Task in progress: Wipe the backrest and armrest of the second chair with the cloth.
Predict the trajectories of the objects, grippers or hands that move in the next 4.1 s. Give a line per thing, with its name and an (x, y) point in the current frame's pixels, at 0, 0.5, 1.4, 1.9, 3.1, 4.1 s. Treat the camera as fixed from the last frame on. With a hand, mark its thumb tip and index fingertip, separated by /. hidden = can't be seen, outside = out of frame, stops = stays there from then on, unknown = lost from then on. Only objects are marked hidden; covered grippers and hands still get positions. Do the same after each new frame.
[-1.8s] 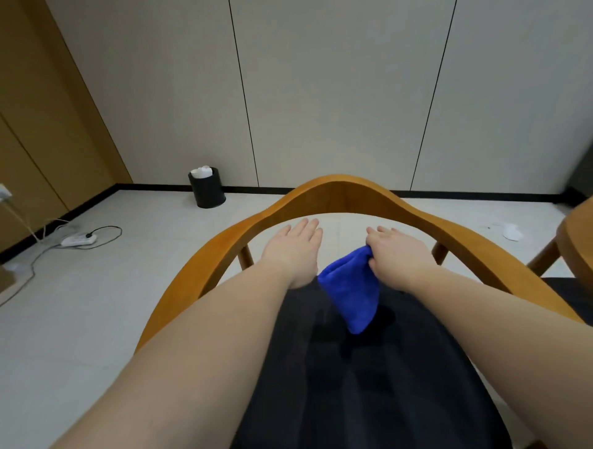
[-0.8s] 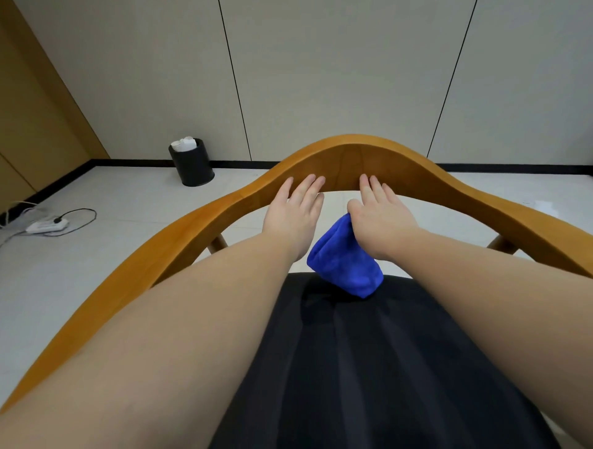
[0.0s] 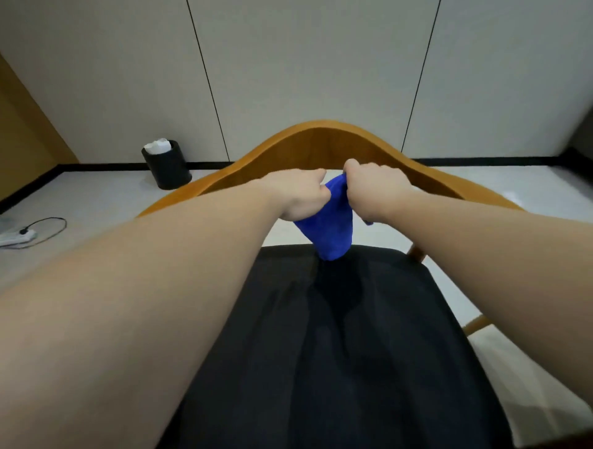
blue cloth: (331, 221) outside outside outside outside outside
left hand: (325, 188)/(324, 175) outside outside outside outside outside
right hand: (361, 192)/(354, 179) outside outside outside outside outside

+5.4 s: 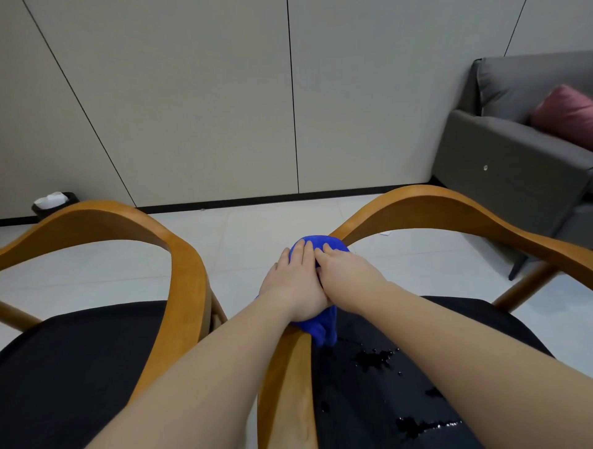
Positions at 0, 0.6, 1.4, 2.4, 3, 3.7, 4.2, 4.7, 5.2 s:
blue cloth: (317, 282) (338, 256) (371, 223) (480, 223) (525, 252) outside outside outside outside
left hand: (338, 288)/(311, 238) (349, 258)/(336, 223) (379, 219)/(373, 198) (498, 219)/(496, 190) (539, 251)/(540, 220) outside outside outside outside
right hand: (322, 279)/(313, 254) (338, 244)/(338, 227) (375, 210)/(373, 186) (499, 232)/(497, 211) (548, 264)/(542, 232) outside outside outside outside

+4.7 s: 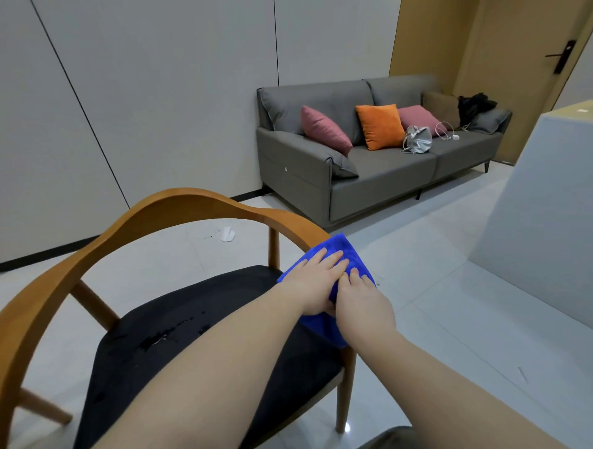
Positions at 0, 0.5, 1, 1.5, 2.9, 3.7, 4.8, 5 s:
blue cloth: (330, 286) (332, 286) (316, 261) (296, 238) (226, 212) (161, 216) (77, 282) (55, 300)
left hand: (337, 304)/(348, 259) (337, 297)/(344, 255) (319, 271)/(326, 237) (299, 246)/(305, 222) (222, 214)/(224, 188) (164, 225)/(149, 189) (84, 280)/(65, 249) (69, 307)/(54, 265)
right hand: (339, 295)/(343, 264) (330, 289)/(335, 269) (316, 272)/(319, 243) (300, 250)/(301, 229) (263, 233)/(270, 202) (179, 226)/(177, 197) (84, 306)/(97, 287) (68, 333)/(60, 327)

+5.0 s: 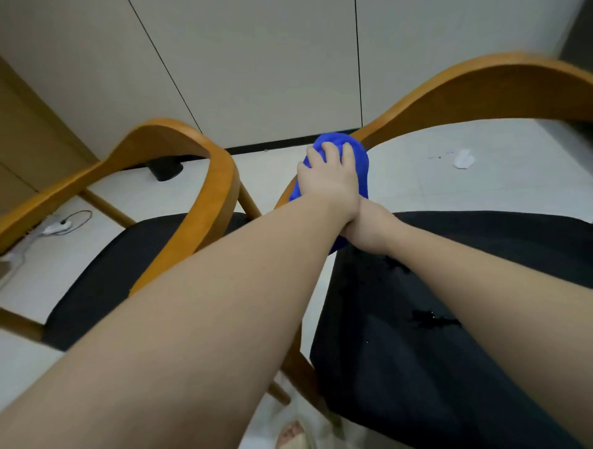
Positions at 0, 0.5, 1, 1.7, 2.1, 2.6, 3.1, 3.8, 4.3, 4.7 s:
blue cloth: (334, 182) (308, 238) (303, 305) (295, 372) (289, 381) (287, 372) (262, 358) (264, 339) (267, 276) (280, 231)
left hand: (343, 194)/(341, 141) (322, 270)/(321, 195) (318, 332)/(320, 250) (291, 384)/(312, 276) (267, 384)/(289, 267) (253, 365)/(281, 268) (231, 302)/(255, 252) (249, 253)/(262, 270) (267, 211)/(281, 230) (285, 178)/(291, 199)
right hand: (337, 221)/(331, 211) (307, 298)/(297, 272) (298, 384)/(309, 344) (284, 347)/(315, 345) (242, 351)/(276, 296) (252, 309)/(287, 262) (217, 324)/(242, 266) (247, 268)/(251, 274) (258, 219)/(262, 227) (283, 181)/(297, 196)

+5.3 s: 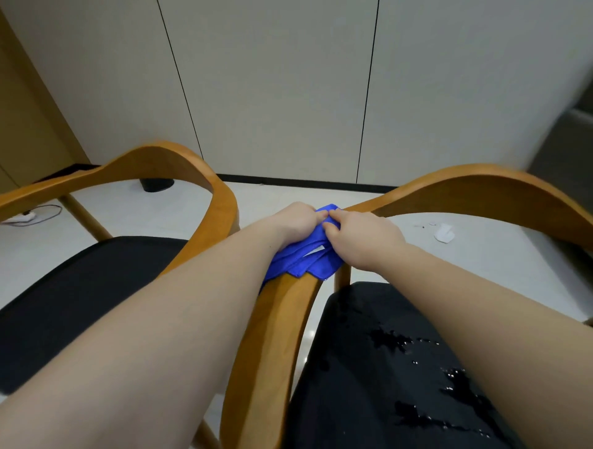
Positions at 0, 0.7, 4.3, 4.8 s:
blue cloth: (307, 251) (350, 218) outside outside
left hand: (328, 210)/(325, 228) (371, 192)/(368, 206) unknown
right hand: (328, 216)/(330, 221) (378, 198)/(379, 208) outside outside

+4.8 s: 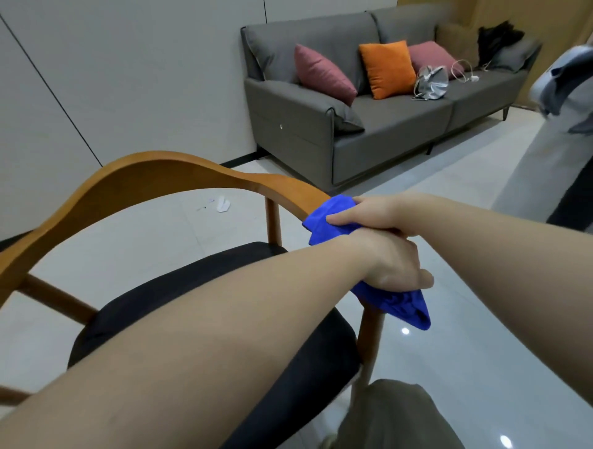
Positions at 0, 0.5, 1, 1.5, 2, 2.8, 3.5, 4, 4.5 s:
blue cloth: (366, 259) (368, 286) (366, 304) (375, 314) (375, 327) (385, 327) (370, 346) stops
right hand: (322, 224)/(338, 222) (346, 241)/(360, 244) (388, 263)/(395, 262) (390, 318)/(379, 303) (392, 317)/(377, 318) (406, 283)/(388, 282) (382, 327)/(376, 334) (397, 306)/(384, 308) (390, 313)/(381, 317)

